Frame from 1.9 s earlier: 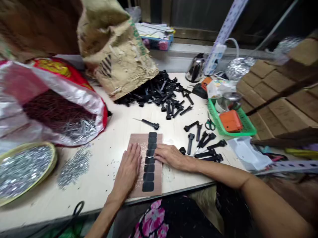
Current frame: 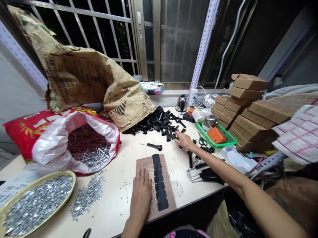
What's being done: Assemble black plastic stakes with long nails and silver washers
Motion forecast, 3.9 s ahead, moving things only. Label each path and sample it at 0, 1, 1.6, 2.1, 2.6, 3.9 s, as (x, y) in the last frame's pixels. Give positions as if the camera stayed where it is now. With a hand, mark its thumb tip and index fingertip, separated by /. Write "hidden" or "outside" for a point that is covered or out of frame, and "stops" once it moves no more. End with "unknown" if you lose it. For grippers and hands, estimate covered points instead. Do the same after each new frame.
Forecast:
black plastic stake with nail: (154, 146) (158, 151) (160, 164) (150, 174) (153, 174) (156, 179)
left hand: (148, 181)/(147, 170) (92, 211)/(95, 206) (99, 196)/(100, 197) (125, 178)/(123, 180) (128, 182)/(128, 178) (136, 182)/(137, 181)
right hand: (176, 138)/(174, 133) (150, 150)/(148, 149) (149, 165)/(146, 165) (137, 178)/(132, 177) (139, 179)/(137, 179) (143, 183)/(142, 183)

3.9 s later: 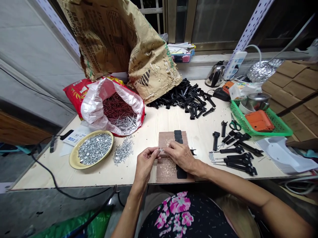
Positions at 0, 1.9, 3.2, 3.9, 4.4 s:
black plastic stake with nail: (178, 151) (202, 134) hidden hidden hidden
left hand: (159, 150)/(159, 149) (169, 153)/(168, 141) (163, 152)/(164, 142) (170, 130)/(172, 127) (167, 119)/(167, 118)
right hand: (165, 152)/(164, 152) (187, 144)/(188, 146) (197, 122)/(198, 124) (178, 115)/(180, 121) (186, 112)/(189, 108)

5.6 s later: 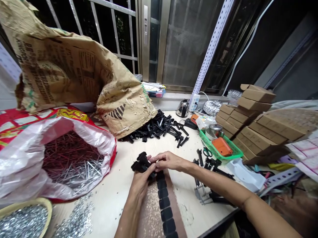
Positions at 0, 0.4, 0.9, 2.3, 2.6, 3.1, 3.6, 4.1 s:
bunch of black plastic stakes: (143, 165) (142, 165) (149, 165) (77, 237) outside outside (90, 230) (95, 230)
long nail: hidden hidden hidden hidden hidden (91, 174) (80, 205) (79, 217)
left hand: (157, 163)/(152, 158) (155, 163)/(152, 163) (154, 167)/(152, 163) (97, 227)/(96, 216) (95, 228)/(93, 220) (97, 229)/(94, 225) (104, 225)/(99, 218) (104, 228)/(102, 222)
right hand: (153, 165)/(148, 163) (179, 138)/(176, 138) (155, 157)/(158, 157) (87, 194)/(90, 178) (92, 179)/(91, 181) (94, 172)/(95, 175) (87, 188)/(94, 176) (81, 211)/(81, 205)

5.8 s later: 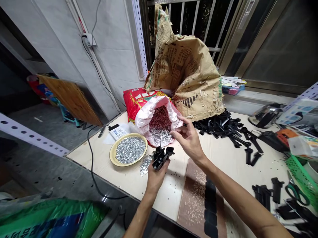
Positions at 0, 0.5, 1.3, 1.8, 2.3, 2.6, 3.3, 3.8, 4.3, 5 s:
bunch of black plastic stakes: (161, 158) (162, 158) (157, 156) (163, 155) (166, 160) (167, 161) (159, 158) (158, 153) (169, 151) (172, 146)
long nail: (176, 127) (164, 143) hidden hidden hidden hidden hidden hidden hidden hidden
long nail: hidden hidden (163, 133) (168, 142) (163, 151) hidden hidden hidden hidden hidden
left hand: (169, 159)/(165, 155) (170, 159)/(167, 156) (165, 160)/(161, 156) (166, 159)/(163, 156) (162, 164)/(165, 155) (164, 163)/(167, 154) (164, 161)/(161, 158) (165, 157)/(160, 153) (174, 156)/(171, 151) (183, 153)/(178, 149)
right hand: (173, 133)/(177, 118) (168, 150)/(166, 143) (166, 136)/(163, 131) (173, 138)/(166, 134) (173, 154)/(170, 157) (165, 154)/(156, 143) (166, 132)/(165, 131) (174, 125)/(172, 126) (179, 149)/(174, 146) (210, 139)/(202, 132)

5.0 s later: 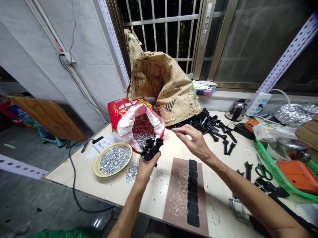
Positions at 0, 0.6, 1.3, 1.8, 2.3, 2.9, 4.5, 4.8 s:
bunch of black plastic stakes: (152, 149) (165, 150) (150, 155) (151, 152) (169, 145) (168, 147) (169, 141) (173, 137)
left hand: (161, 154)/(159, 152) (170, 152)/(166, 149) (160, 147)/(157, 154) (161, 147)/(158, 150) (165, 139)/(166, 137) (163, 144)/(166, 141) (170, 144)/(165, 143) (177, 136)/(173, 139)
right hand: (176, 138)/(171, 133) (168, 146)/(164, 146) (171, 145)/(172, 148) (172, 146)/(173, 149) (170, 141)/(171, 136) (186, 154)/(183, 152) (180, 138)/(180, 139) (177, 142)/(176, 145)

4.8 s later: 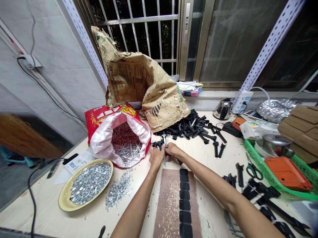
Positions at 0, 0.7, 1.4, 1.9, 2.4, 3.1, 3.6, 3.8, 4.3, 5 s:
bunch of black plastic stakes: (161, 145) (189, 155) stops
black plastic stake with nail: hidden hidden hidden (174, 198) (184, 193) (191, 195) (191, 194) stops
left hand: (165, 144)/(161, 148) (186, 163)/(182, 146) (130, 200)/(132, 202) (143, 196)/(147, 195) (155, 190)/(156, 188) (163, 190)/(164, 187) (164, 188)/(165, 185) (166, 189)/(165, 188) stops
right hand: (165, 151)/(165, 154) (191, 152)/(187, 150) unknown

